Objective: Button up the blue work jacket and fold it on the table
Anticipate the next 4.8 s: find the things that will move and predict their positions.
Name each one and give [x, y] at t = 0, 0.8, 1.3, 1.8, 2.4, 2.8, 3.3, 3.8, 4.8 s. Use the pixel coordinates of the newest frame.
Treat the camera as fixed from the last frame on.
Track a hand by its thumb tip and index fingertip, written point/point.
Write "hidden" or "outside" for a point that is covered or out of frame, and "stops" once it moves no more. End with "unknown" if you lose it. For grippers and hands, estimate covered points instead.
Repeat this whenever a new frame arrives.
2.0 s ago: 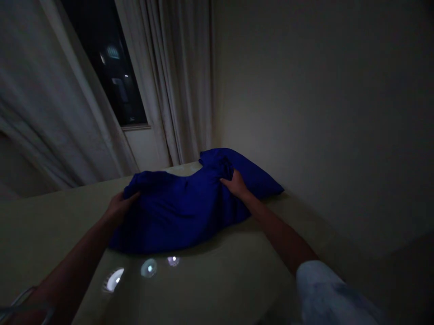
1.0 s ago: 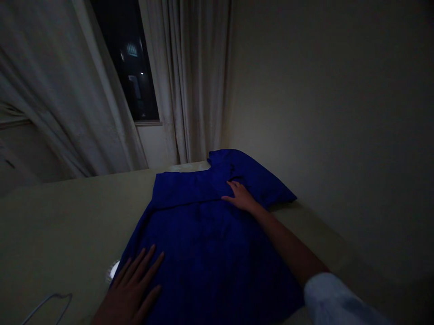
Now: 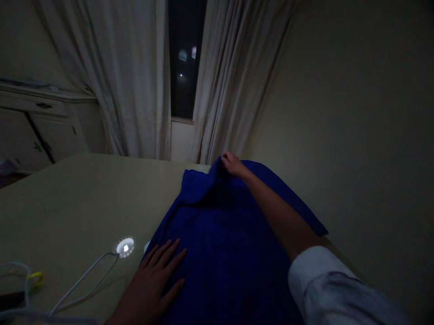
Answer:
blue work jacket with neon stripes: [220, 244] [217, 242] [219, 244] [212, 230] [222, 251] [222, 251] [222, 250] [220, 251] [205, 250]
left hand: [180, 278]/[188, 250] [178, 280]/[187, 254] [178, 280]/[187, 253] [174, 275]/[185, 253] [169, 274]/[175, 245] [190, 310]/[205, 278] outside outside unknown
right hand: [220, 161]/[219, 158] [258, 168]/[253, 168] [257, 183]/[259, 182] [230, 156]/[234, 150] [241, 216]/[233, 202] [236, 307]/[226, 277] outside outside/[235, 321] [222, 186]/[221, 186]

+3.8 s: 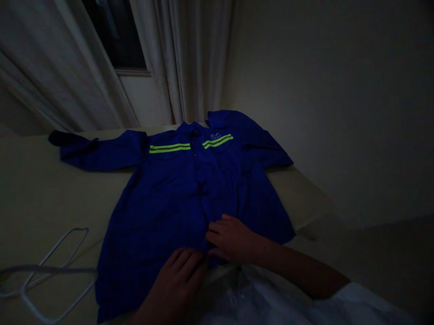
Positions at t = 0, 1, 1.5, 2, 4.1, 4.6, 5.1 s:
blue work jacket with neon stripes: [195, 199] [191, 201] [194, 195] [195, 188] hidden [193, 193] [189, 192]
right hand: [209, 254]/[211, 242] [193, 142]/[193, 143] [200, 132]/[200, 127] [194, 128]/[194, 126] [206, 178]/[205, 167] [230, 152]/[228, 148] [210, 172]/[207, 161]

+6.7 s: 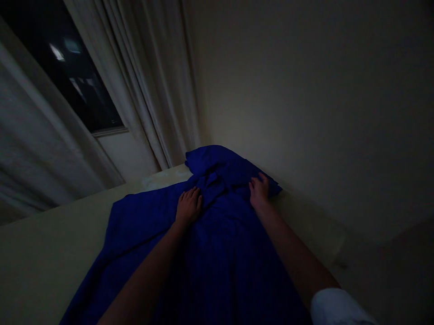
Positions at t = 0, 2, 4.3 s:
blue work jacket with neon stripes: [193, 251] [183, 259] [147, 252]
left hand: [201, 196]/[200, 189] [127, 219]/[119, 204] [26, 317]/[32, 290]
right hand: [252, 178]/[258, 173] [202, 216]/[197, 205] [251, 177]/[252, 166]

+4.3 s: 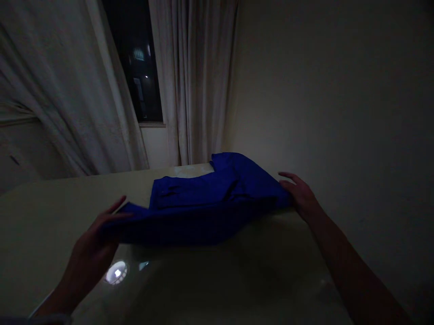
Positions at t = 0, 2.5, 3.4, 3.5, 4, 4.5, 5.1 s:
blue work jacket with neon stripes: [197, 212] [247, 182] [218, 220] [215, 221] [187, 195] [93, 181] [112, 181]
folded plain blue work garment: [248, 172] [248, 172] [276, 213] [274, 219] [201, 209] [67, 197] [115, 191]
left hand: [132, 225]/[128, 213] [258, 265]/[259, 261] [255, 271]/[265, 247] [243, 269]/[251, 241] [166, 223]/[179, 205] [109, 203]/[102, 191] [153, 163]/[150, 166]
right hand: [277, 181]/[277, 174] [241, 169]/[244, 163] unknown

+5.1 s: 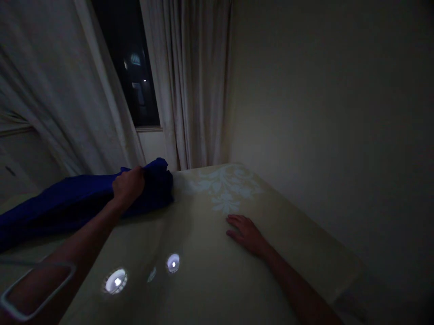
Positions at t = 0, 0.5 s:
blue work jacket with neon stripes: [98, 194] [216, 255]
left hand: [144, 173]/[141, 174] [168, 238]/[157, 222]
right hand: [227, 231]/[224, 219] [271, 207]/[259, 203]

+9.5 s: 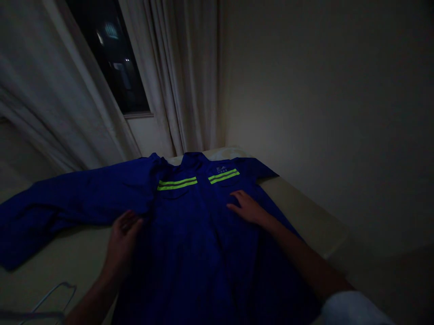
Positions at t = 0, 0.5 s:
right hand: [227, 205]/[228, 197] [228, 195]/[227, 191]

